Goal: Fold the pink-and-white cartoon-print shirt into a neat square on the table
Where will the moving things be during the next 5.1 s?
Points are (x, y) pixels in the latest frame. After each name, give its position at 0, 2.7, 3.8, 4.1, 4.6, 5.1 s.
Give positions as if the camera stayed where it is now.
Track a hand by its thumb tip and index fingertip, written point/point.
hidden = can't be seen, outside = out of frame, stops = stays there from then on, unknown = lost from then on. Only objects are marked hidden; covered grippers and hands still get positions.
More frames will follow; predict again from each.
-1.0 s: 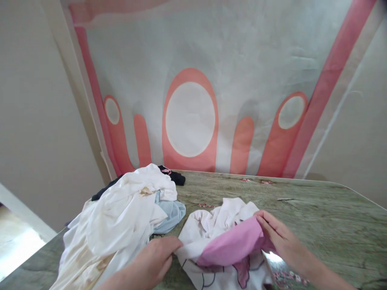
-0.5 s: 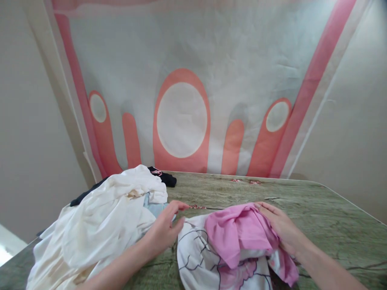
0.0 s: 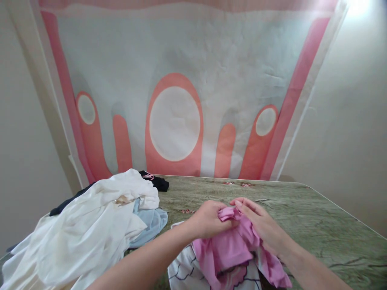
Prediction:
pink-and-white cartoon-print shirt: (227, 252) (226, 243) (223, 237) (221, 232) (222, 228) (246, 240)
left hand: (236, 222)/(232, 216) outside/(167, 283) (188, 182)/(186, 177) (187, 181)/(186, 177) (185, 180)/(183, 175) (194, 273)/(198, 263)
right hand: (236, 205)/(231, 205) (283, 242)/(281, 243) (257, 188)/(257, 187) (250, 184)/(251, 180) (251, 178)/(252, 175) (303, 251)/(308, 257)

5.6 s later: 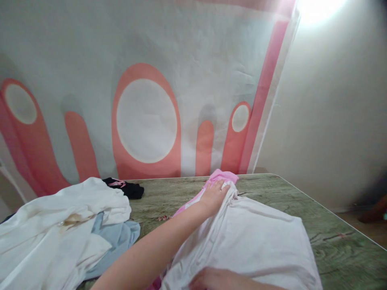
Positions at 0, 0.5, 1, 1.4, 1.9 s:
pink-and-white cartoon-print shirt: (242, 238) (227, 229) (201, 227) (204, 235) (199, 239)
left hand: (221, 195)/(230, 187) (181, 255)/(180, 227) (171, 191)/(176, 181) (171, 289)/(175, 246) outside/(147, 282)
right hand: outside (241, 278)/(229, 243) (211, 273)/(204, 241) (246, 226)/(241, 216) (260, 226)/(258, 216)

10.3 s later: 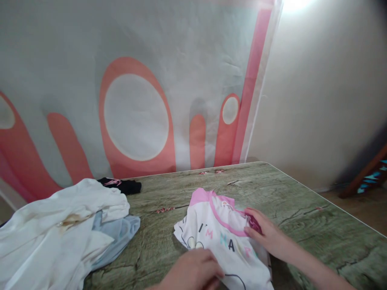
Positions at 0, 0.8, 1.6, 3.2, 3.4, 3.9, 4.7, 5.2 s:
pink-and-white cartoon-print shirt: (223, 238) (230, 231) (197, 242) (186, 234) (176, 238) (185, 234) (186, 230) (194, 220)
right hand: (249, 226)/(245, 210) (259, 223)/(263, 227) (227, 219)/(220, 205) unknown

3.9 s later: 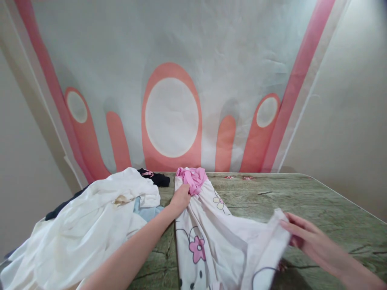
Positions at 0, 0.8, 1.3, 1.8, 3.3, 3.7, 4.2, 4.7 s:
pink-and-white cartoon-print shirt: (215, 234) (216, 230) (223, 221) (230, 222) (235, 237) (226, 222) (225, 216) (232, 214)
left hand: (190, 194)/(191, 193) (191, 169)/(190, 171) (154, 164)/(156, 165) outside/(217, 253) (194, 223)/(197, 222) (208, 183)/(205, 184) (200, 163)/(200, 165) (201, 156)/(202, 156)
right hand: (280, 226)/(280, 229) (210, 194)/(211, 189) (267, 175)/(265, 177) unknown

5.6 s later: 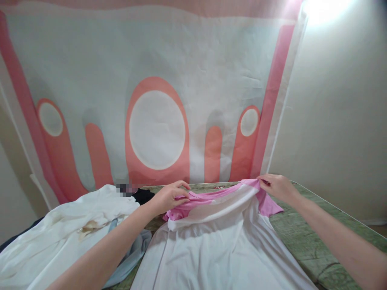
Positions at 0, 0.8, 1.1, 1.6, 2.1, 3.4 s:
pink-and-white cartoon-print shirt: (221, 242) (217, 234) (213, 244) (208, 246) (209, 243) (214, 236)
left hand: (189, 199)/(192, 199) (176, 161)/(178, 162) (180, 177)/(181, 178) (168, 200)/(165, 199) (163, 188)/(164, 190) (190, 180)/(189, 176)
right hand: (262, 182)/(256, 180) (261, 173)/(257, 173) (251, 185)/(250, 190) (225, 196)/(227, 198) (231, 190)/(232, 192) (244, 179)/(241, 177)

